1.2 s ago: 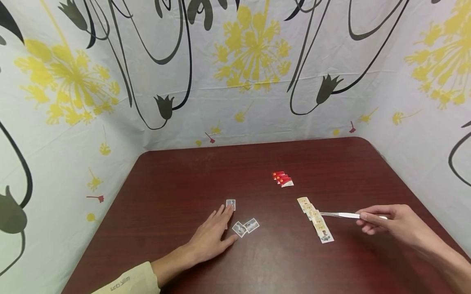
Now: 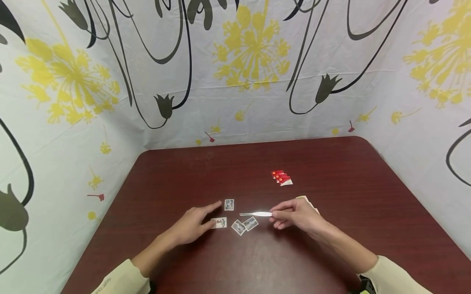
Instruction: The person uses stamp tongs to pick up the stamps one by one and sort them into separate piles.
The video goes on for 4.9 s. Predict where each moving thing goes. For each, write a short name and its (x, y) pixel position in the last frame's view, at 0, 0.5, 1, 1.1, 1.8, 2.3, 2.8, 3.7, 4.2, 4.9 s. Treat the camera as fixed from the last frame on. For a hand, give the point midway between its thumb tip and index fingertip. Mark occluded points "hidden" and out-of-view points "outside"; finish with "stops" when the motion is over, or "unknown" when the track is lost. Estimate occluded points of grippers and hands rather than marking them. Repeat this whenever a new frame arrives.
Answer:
metal stamp tongs: (261, 214) (250, 213) (246, 214) (245, 214) (242, 212) (242, 212) (246, 214) (248, 216) (249, 213) (245, 210)
left hand: (223, 212) (222, 217) (220, 221) (220, 221) (220, 222) (220, 222) (223, 218) (224, 234) stops
right hand: (275, 214) (262, 212) (258, 212) (257, 212) (253, 210) (253, 209) (256, 211) (260, 214) (260, 211) (255, 208)

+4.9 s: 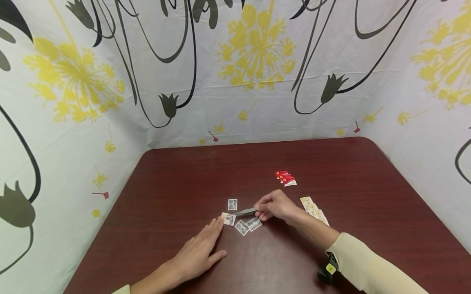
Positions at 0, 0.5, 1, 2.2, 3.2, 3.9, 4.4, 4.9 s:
metal stamp tongs: (249, 211) (247, 209) (247, 208) (255, 216) (261, 214) (311, 212) (350, 229) (365, 236)
cream-yellow stamp: (228, 219) (230, 218) (231, 218) (235, 220) (239, 216) (285, 210) (322, 226) (337, 233)
right hand: (259, 208) (257, 206) (257, 205) (267, 215) (274, 213) (324, 213) (367, 232) (384, 240)

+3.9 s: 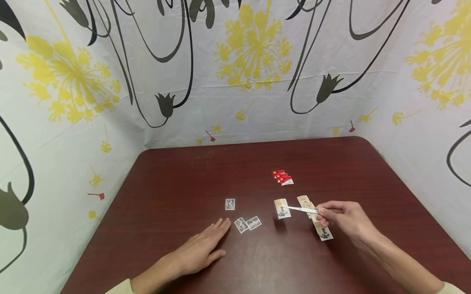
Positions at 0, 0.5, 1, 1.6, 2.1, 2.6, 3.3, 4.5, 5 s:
metal stamp tongs: (308, 210) (347, 227) (361, 233) (363, 236) (365, 236) (371, 233) (342, 205) (345, 217) (369, 235)
cream-yellow stamp: (283, 208) (318, 224) (333, 231) (333, 237) stops
right hand: (321, 211) (362, 229) (379, 237) (383, 238) (384, 238) (391, 235) (361, 211) (363, 221) (389, 238)

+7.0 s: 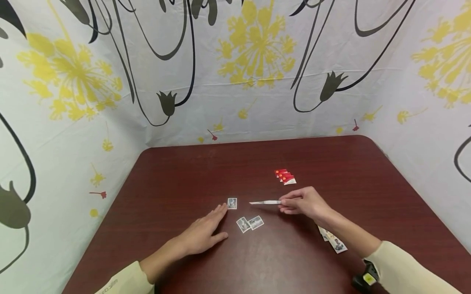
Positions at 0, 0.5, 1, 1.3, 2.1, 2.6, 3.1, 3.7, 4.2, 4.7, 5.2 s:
metal stamp tongs: (271, 203) (256, 200) (252, 200) (251, 201) (247, 192) (243, 189) (256, 189) (268, 210) (267, 212) (269, 220) (270, 217)
gray stamp with white border: (233, 203) (233, 203) (233, 203) (233, 203) (228, 194) stops
right hand: (285, 202) (268, 198) (264, 198) (263, 199) (259, 190) (255, 187) (269, 188) (282, 208) (281, 211) (281, 218) (282, 216)

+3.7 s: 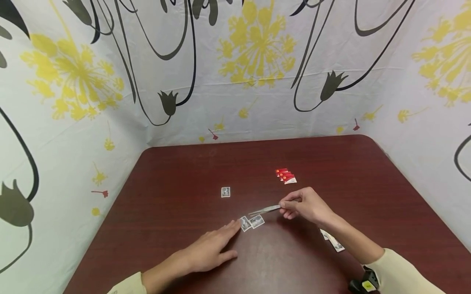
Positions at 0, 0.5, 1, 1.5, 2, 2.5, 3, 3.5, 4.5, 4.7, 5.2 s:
metal stamp tongs: (269, 209) (267, 211) (269, 219) (270, 216) (269, 214) (264, 210) stops
right hand: (282, 207) (281, 210) (281, 216) (282, 214) (281, 211) (275, 207) (273, 204) (272, 205) (273, 209) stops

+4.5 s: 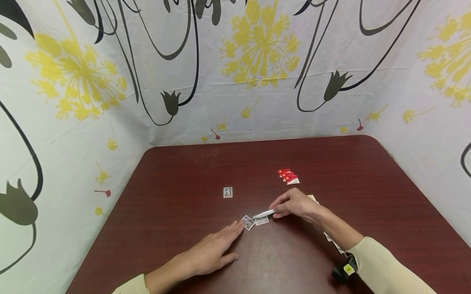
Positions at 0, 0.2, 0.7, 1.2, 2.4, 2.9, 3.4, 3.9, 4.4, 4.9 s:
metal stamp tongs: (266, 213) (265, 213) (266, 210) (266, 209) (254, 189) (248, 191) (249, 196) (252, 196) (276, 198) (290, 214)
gray stamp with white border: (248, 223) (248, 223) (248, 223) (248, 222) (234, 193) (229, 194) stops
right hand: (275, 210) (275, 212) (277, 210) (278, 207) (266, 188) (261, 191) (262, 195) (266, 195) (290, 198) (304, 213)

